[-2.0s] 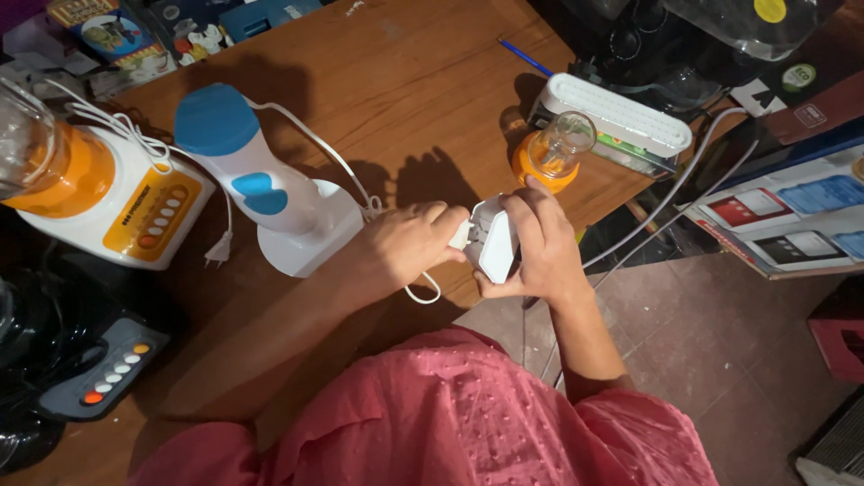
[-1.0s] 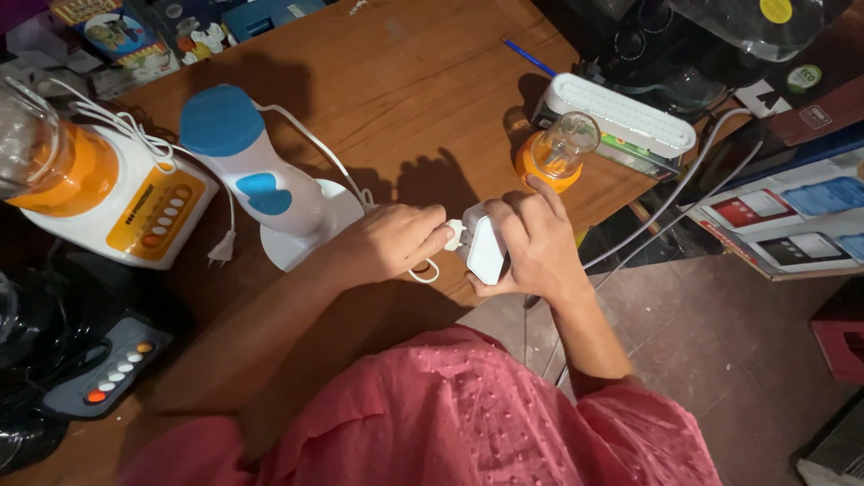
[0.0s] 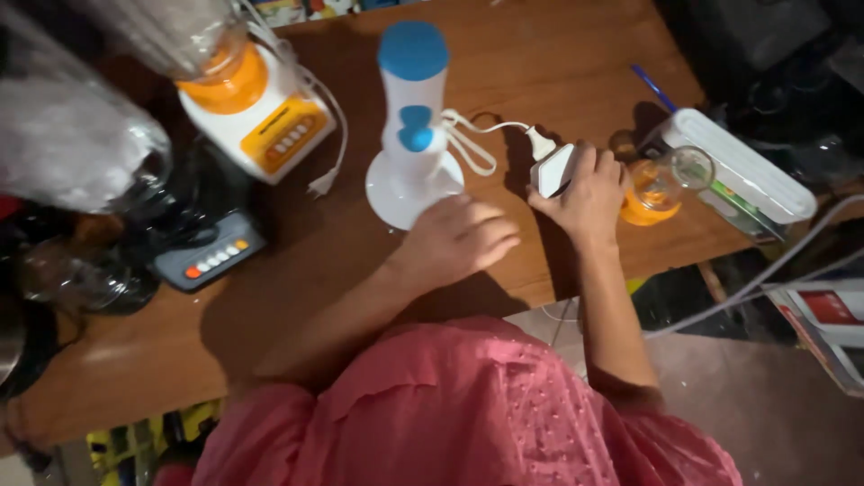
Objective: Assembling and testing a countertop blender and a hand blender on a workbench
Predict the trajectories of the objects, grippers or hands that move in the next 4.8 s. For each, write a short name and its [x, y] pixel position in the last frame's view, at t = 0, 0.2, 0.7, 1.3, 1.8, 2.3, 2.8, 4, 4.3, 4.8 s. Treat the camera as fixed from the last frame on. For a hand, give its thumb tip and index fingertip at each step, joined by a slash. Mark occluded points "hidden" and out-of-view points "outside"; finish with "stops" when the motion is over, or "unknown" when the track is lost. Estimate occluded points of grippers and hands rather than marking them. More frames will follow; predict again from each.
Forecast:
white and blue hand blender: [413, 111] [413, 111] [410, 133] [410, 149] [413, 140] [412, 142] [414, 137] [416, 128] stops
white socket adapter: [555, 170] [542, 165] [535, 178] [538, 187] stops
left hand: [515, 234]/[511, 224] [413, 193]/[374, 146] [405, 130]/[407, 124] [405, 159]/[416, 125] [409, 150]/[406, 134] [408, 150]/[415, 127] [411, 144]/[404, 136] [414, 126]/[408, 124] [411, 121]/[411, 115] [417, 131]/[413, 118]
right hand: [529, 195]/[586, 144] [521, 188]/[571, 144] [503, 194]/[567, 146] [504, 215]/[568, 175] [505, 215]/[557, 185] [505, 216]/[554, 184] [506, 216]/[553, 185] [424, 164]/[449, 85] [429, 166]/[442, 84] [417, 212]/[440, 129]

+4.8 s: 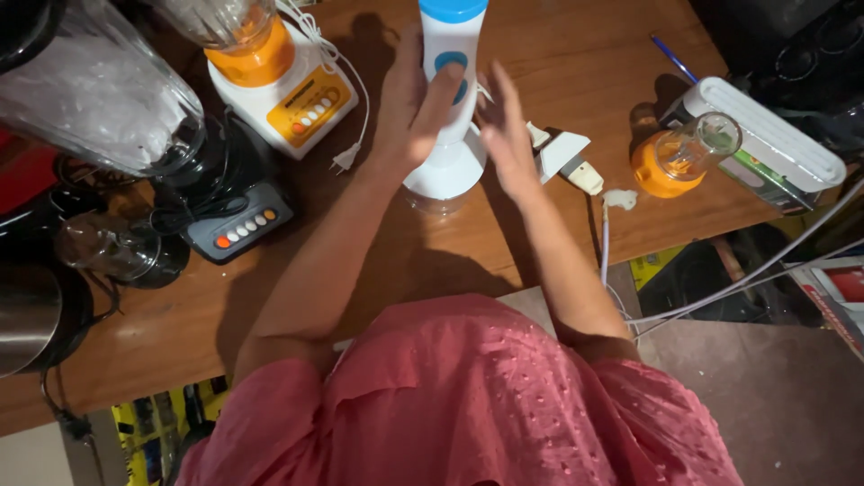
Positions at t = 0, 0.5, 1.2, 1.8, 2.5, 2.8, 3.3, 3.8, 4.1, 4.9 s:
white and blue hand blender: [450, 70] [424, 69] [400, 96] [427, 68] [491, 49] [498, 22] [476, 19] [476, 13] [474, 13] [485, 31]
clear chopper bowl with white lid: [441, 173] [437, 163] [428, 165] [457, 156] [450, 201] [457, 201] [465, 185] [476, 158] [478, 139] [436, 185]
left hand: [453, 69]/[447, 61] [415, 89]/[437, 58] [390, 129]/[415, 76] [458, 125]/[419, 73] [477, 131]/[468, 38] [459, 85]/[471, 22] [455, 49]/[465, 18] [457, 34]/[446, 18] [456, 28]/[458, 24] [465, 109]/[478, 59]
right hand: [443, 171]/[465, 88] [424, 215]/[477, 132] [425, 222]/[459, 146] [429, 206]/[486, 117] [485, 217]/[468, 130] [511, 204]/[468, 134] [530, 166]/[466, 144] [545, 133]/[466, 140] [549, 115]/[461, 122] [459, 216]/[463, 131]

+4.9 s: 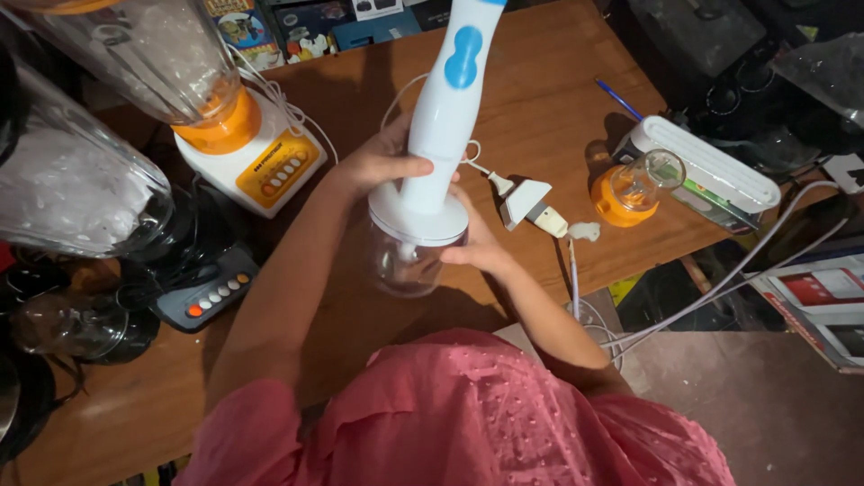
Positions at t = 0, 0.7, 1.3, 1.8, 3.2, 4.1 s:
white and blue hand blender: [450, 97] [430, 129] [431, 128] [430, 129] [433, 147] [467, 126]
clear chopper bowl with white lid: [414, 238] [426, 221] [431, 217] [425, 218] [424, 225] [426, 238]
left hand: [436, 168]/[445, 121] [452, 192]/[436, 127] [460, 187]/[431, 131] [459, 194]/[450, 149] [423, 204]/[431, 117] [433, 234]/[413, 197]
right hand: [439, 263]/[437, 179] [434, 258]/[453, 171] [424, 260]/[468, 165] [424, 260]/[458, 168] [447, 267]/[458, 160] [427, 179]/[431, 181]

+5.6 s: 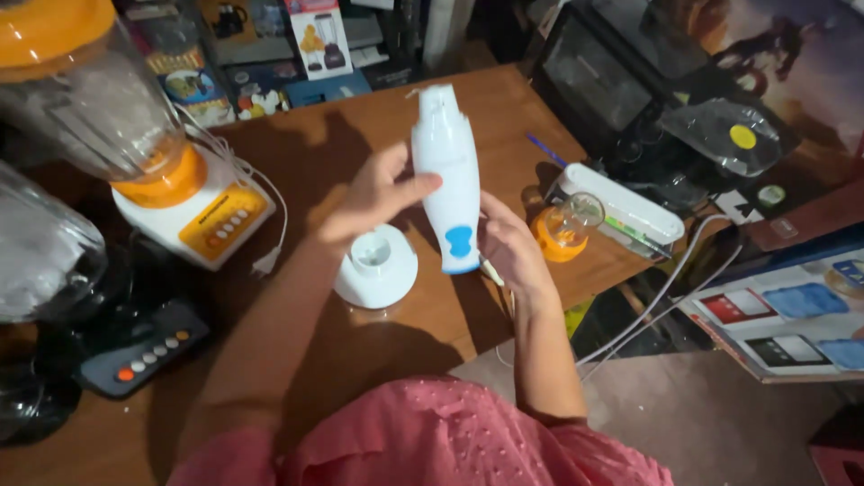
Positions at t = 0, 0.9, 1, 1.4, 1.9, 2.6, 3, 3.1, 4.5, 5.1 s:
white and blue hand blender: [447, 178] [455, 166] [457, 166] [454, 164] [440, 159] [457, 190] [460, 209] [460, 209] [462, 193] [392, 180]
left hand: [446, 177]/[438, 162] [471, 169]/[458, 162] [465, 168]/[457, 159] [450, 166]/[450, 149] [439, 165]/[432, 156] [462, 224]/[442, 168] [459, 235]/[465, 184] [458, 234]/[464, 183] [461, 317]/[440, 193] [398, 237]/[373, 168]
right hand: [486, 223]/[466, 183] [471, 214]/[472, 172] [471, 214]/[472, 174] [468, 217]/[469, 178] [449, 236]/[454, 178] [442, 237]/[467, 185] [437, 229]/[465, 174] [436, 229]/[463, 174] [465, 194]/[476, 157] [431, 201]/[423, 167]

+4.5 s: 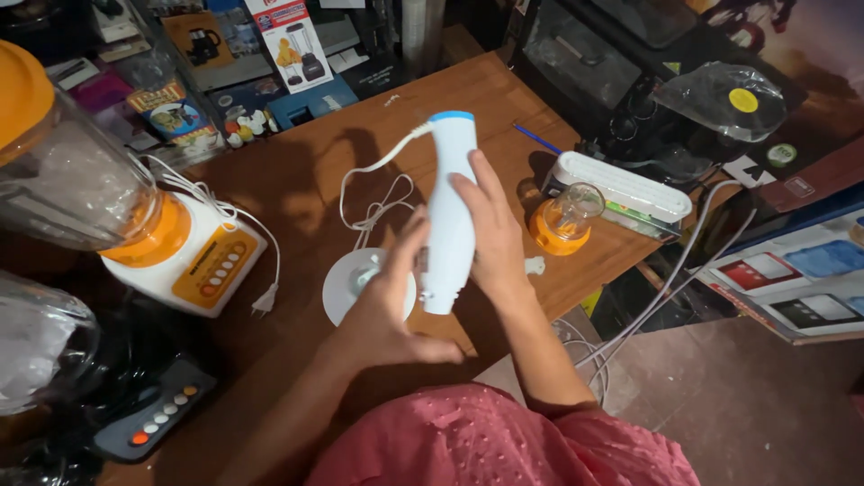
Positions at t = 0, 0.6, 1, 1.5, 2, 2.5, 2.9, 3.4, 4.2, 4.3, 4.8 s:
white and blue hand blender: [450, 213] [375, 211] [375, 215] [373, 219] [355, 211] [363, 211] [368, 214] [381, 216] [378, 233] [379, 229] [368, 237]
clear chopper bowl with white lid: [362, 286] [362, 286] [362, 286] [362, 286] [362, 286] [362, 286] [362, 286] [362, 286] [372, 313] stops
left hand: [463, 350]/[425, 222] [389, 269]/[355, 199] [384, 272]/[355, 201] [387, 272]/[358, 202] [355, 246]/[346, 200] [318, 229]/[351, 206] [325, 234]/[352, 206] [366, 316]/[308, 223] [387, 305]/[358, 267] stops
right hand: [454, 212]/[458, 177] [417, 229]/[404, 195] [409, 238]/[402, 200] [401, 247]/[399, 205] [405, 247]/[393, 216] [409, 248]/[399, 216] [385, 270]/[394, 206] [365, 285]/[376, 202] [366, 296]/[368, 232] [368, 296]/[372, 231] [368, 308]/[364, 222]

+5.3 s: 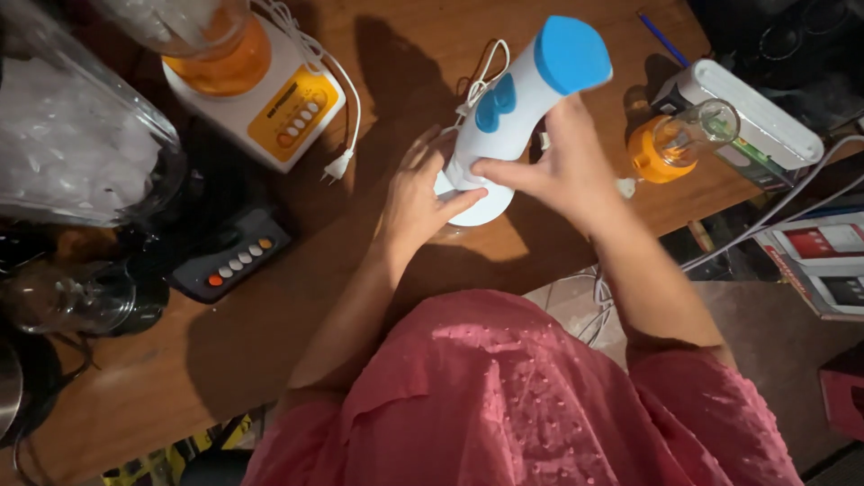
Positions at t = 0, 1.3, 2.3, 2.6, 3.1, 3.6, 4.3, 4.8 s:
white and blue hand blender: [513, 108] [507, 93] [531, 87] [537, 87] [531, 91] [537, 87] [527, 84] [510, 79]
clear chopper bowl with white lid: [473, 193] [468, 178] [484, 175] [484, 175] [490, 177] [496, 173] [495, 173] [479, 175]
left hand: [481, 190]/[460, 134] [477, 222]/[435, 134] [490, 217]/[444, 125] [491, 218]/[444, 127] [478, 222]/[463, 126] [507, 220]/[451, 124] [512, 210]/[449, 125] [471, 221]/[463, 116]
right hand: [474, 165]/[499, 105] [492, 164]/[502, 77] [496, 152]/[516, 82] [494, 153]/[537, 68] [536, 165]/[497, 106] [535, 165]/[501, 104] [524, 158]/[506, 94] [510, 155]/[499, 96]

